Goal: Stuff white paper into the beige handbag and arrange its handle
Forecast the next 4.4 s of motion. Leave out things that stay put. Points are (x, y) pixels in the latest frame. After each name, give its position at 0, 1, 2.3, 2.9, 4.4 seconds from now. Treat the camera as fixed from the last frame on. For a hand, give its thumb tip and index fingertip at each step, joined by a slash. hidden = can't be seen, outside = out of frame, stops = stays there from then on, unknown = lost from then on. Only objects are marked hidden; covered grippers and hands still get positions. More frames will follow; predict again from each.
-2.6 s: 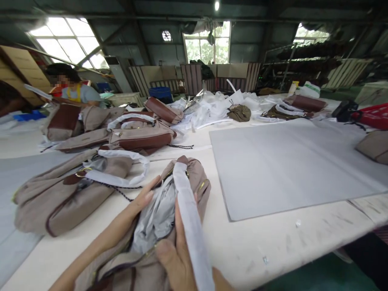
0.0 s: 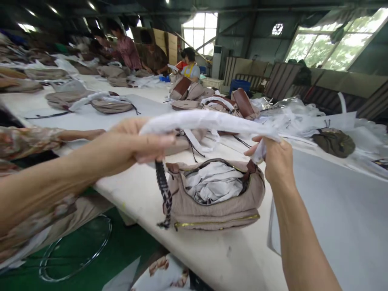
beige handbag with white-wrapped handle and paper stuffing: (213, 196) (208, 202) (206, 194) (210, 197) (239, 202)
left hand: (177, 148)/(174, 148) (153, 159)/(164, 155) (168, 135)/(165, 132) (244, 183)/(244, 188) (241, 192)/(243, 195)
right hand: (264, 130)/(252, 143) (222, 211)/(227, 214) (239, 178)/(243, 185) (279, 166)/(273, 173) (333, 193)/(321, 197)

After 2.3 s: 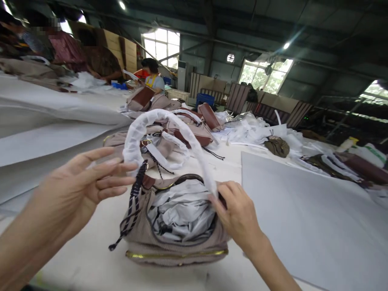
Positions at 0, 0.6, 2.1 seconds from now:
beige handbag with white-wrapped handle and paper stuffing: (177, 222) (181, 225) (214, 222)
left hand: (122, 160)/(118, 155) (217, 199)/(217, 204) (214, 209)/(217, 211)
right hand: (211, 195)/(216, 201) (244, 178)/(240, 184) (283, 193)/(277, 198)

